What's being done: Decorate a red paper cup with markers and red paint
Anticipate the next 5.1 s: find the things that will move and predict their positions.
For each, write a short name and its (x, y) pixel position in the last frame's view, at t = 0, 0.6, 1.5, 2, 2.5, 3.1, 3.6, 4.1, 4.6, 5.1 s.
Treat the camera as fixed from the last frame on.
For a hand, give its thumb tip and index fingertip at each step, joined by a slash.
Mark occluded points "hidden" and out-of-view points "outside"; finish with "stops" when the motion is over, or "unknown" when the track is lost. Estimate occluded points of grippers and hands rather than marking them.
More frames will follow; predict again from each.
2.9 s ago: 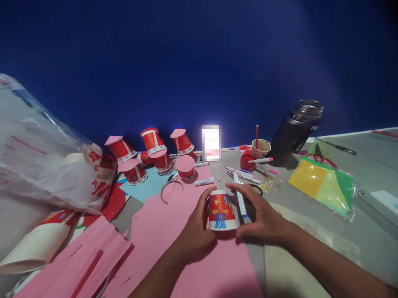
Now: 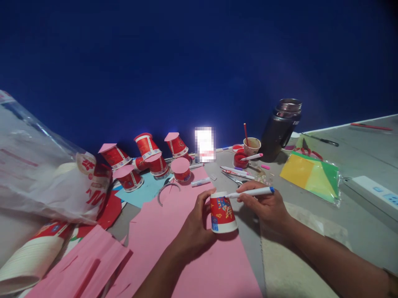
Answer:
white marker with blue end: (251, 192) (251, 193) (251, 192) (252, 194) (254, 191) (251, 186) (233, 199) (247, 186) (252, 198) (250, 198)
left hand: (231, 231)/(216, 193) (233, 233)/(216, 193) (233, 234)/(218, 193) (234, 234)/(217, 193) (235, 235)/(219, 195) (234, 243)/(208, 186) (235, 245)/(207, 185) (230, 229)/(214, 191) (232, 231)/(221, 198) (231, 233)/(222, 198)
right hand: (238, 195)/(238, 195) (238, 195)/(238, 199) (239, 194)/(240, 200) (240, 195)/(241, 202) (241, 191)/(242, 199) (239, 188)/(234, 182) (232, 238)/(220, 189) (238, 198)/(233, 177) (240, 198)/(240, 201) (240, 198)/(239, 202)

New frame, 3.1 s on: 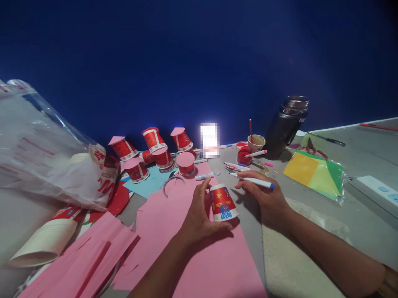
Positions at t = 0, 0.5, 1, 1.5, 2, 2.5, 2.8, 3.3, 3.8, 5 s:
red patterned paper cup: (223, 203) (224, 205) (220, 201) (224, 205) (227, 206) (227, 207) (227, 207) (226, 209) stops
white marker with blue end: (254, 180) (236, 192) (250, 180) (255, 190) (253, 190) (254, 191) (254, 193) (254, 195) (251, 200) (252, 200)
left hand: (236, 232)/(212, 179) (237, 233)/(211, 178) (232, 219)/(218, 184) (234, 222)/(224, 191) (233, 223)/(225, 191) (235, 224)/(226, 192) (235, 223)/(226, 191) (232, 226)/(225, 190) (231, 229)/(228, 194) (233, 228)/(230, 195)
right hand: (242, 182)/(238, 176) (234, 228)/(224, 183) (241, 191)/(237, 172) (243, 190)/(243, 193) (243, 190)/(242, 194) (243, 191)/(243, 197) (243, 192)/(243, 198) (242, 196)/(242, 200) (240, 201)/(237, 204) (241, 200)/(240, 205)

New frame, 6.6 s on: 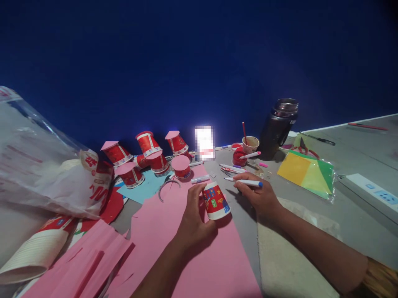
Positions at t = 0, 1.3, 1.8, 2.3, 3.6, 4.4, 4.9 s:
red patterned paper cup: (216, 201) (200, 188) (203, 191) (199, 191) (199, 189) (196, 191) (205, 192)
white marker with blue end: (244, 182) (228, 191) (228, 191) (228, 191) (228, 191) (228, 191) (238, 179)
left hand: (221, 216)/(211, 186) (212, 191)/(189, 180) (214, 195)/(191, 182) (204, 204)/(188, 179) (207, 199)/(187, 180) (198, 198)/(196, 182) (214, 210)/(192, 183)
right hand: (236, 182)/(233, 181) (237, 189)/(230, 184) (245, 178)/(242, 176) (247, 175)/(245, 178) (251, 152)/(255, 148) (228, 192)/(228, 197) (231, 180)/(232, 185)

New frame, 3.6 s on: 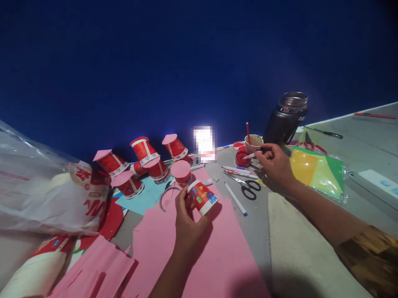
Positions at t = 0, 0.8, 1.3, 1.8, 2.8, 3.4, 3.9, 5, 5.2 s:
red patterned paper cup: (203, 197) (200, 201) (210, 201) (211, 200) (209, 202) (209, 203) (210, 204) (213, 202) (213, 202)
white marker with blue end: (236, 199) (236, 199) (246, 187) (236, 209) (245, 221) (243, 221) (243, 223) (248, 218) (249, 215)
left hand: (212, 208)/(189, 187) (203, 211)/(199, 189) (222, 223)/(195, 190) (224, 225)/(198, 187) (220, 218)/(201, 187) (222, 220)/(203, 189) (222, 220)/(205, 189) (212, 227)/(204, 188) (212, 227)/(204, 189)
right hand: (256, 152)/(260, 148) (233, 197)/(234, 203) (237, 187)/(238, 192) (232, 204)/(233, 209) (233, 220)/(233, 222) (232, 223)/(231, 224) (233, 223)/(231, 226) (236, 218)/(235, 222) (236, 215)/(237, 219)

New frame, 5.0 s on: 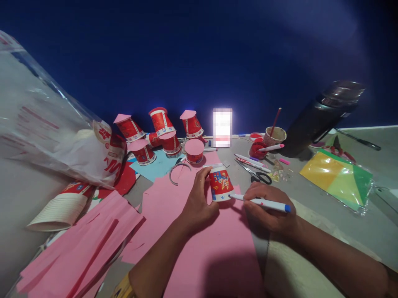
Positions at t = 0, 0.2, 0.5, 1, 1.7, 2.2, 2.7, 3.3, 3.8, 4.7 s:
white marker with blue end: (260, 202) (262, 200) (261, 201) (261, 200) (261, 200) (261, 201) (263, 200) (262, 201) (262, 203) (266, 195)
right hand: (245, 200)/(244, 204) (246, 198)/(246, 202) (247, 199)/(246, 204) (247, 198)/(246, 203) (246, 197)/(245, 202) (246, 198)/(246, 204) (248, 198)/(248, 202) (247, 198)/(248, 204) (247, 200)/(246, 206) (251, 193)/(253, 198)

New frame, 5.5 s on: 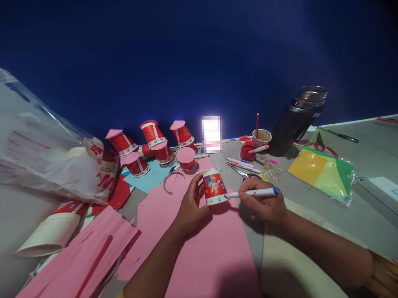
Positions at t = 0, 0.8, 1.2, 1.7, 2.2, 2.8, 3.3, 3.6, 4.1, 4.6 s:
red patterned paper cup: (215, 187) (215, 187) (215, 187) (215, 187) (216, 188) (216, 188) (216, 188) (214, 186) (220, 191) (219, 197)
white marker with blue end: (252, 193) (253, 193) (253, 192) (254, 191) (254, 189) (252, 190) (254, 186) (253, 181) (237, 186) (245, 185)
left hand: (213, 208)/(206, 174) (214, 209)/(207, 174) (214, 208)/(208, 174) (214, 208)/(208, 174) (213, 209)/(208, 174) (212, 210)/(208, 174) (214, 208)/(208, 174) (216, 205)/(203, 173) (222, 219)/(211, 173) (230, 217)/(217, 178)
right hand: (239, 193)/(240, 197) (240, 193)/(240, 197) (240, 192)/(242, 197) (241, 192)/(242, 197) (241, 189)/(244, 194) (238, 189)/(242, 194) (240, 185)/(244, 190) (240, 183)/(237, 172) (228, 215)/(224, 174) (234, 204)/(229, 176)

